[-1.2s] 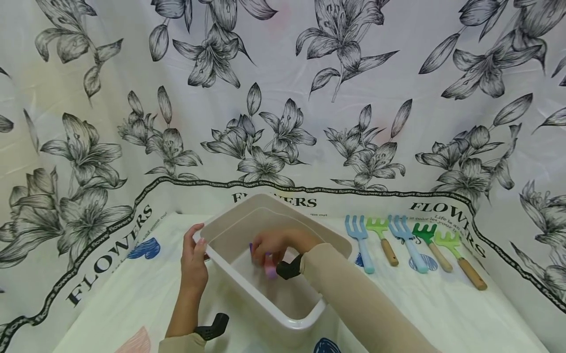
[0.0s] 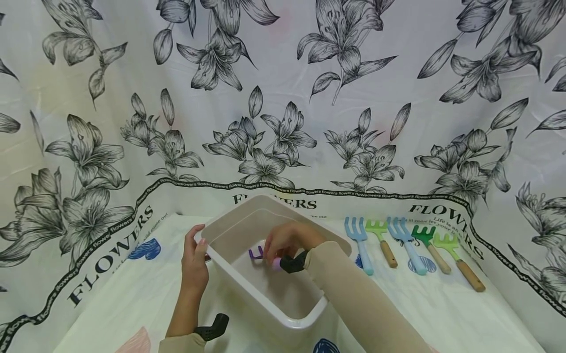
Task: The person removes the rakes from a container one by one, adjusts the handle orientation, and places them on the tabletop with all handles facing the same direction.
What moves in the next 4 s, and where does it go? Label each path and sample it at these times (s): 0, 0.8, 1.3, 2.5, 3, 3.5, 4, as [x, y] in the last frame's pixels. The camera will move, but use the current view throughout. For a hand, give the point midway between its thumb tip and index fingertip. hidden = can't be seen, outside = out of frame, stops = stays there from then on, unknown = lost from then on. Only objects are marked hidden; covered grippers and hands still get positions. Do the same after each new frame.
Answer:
purple rake with pink handle: [268, 259] [266, 230] [292, 217] [364, 244] [366, 283] [366, 308] [370, 315]
right hand: [260, 263] [266, 242] [293, 231] [359, 255] [360, 296] [359, 328] [363, 340]

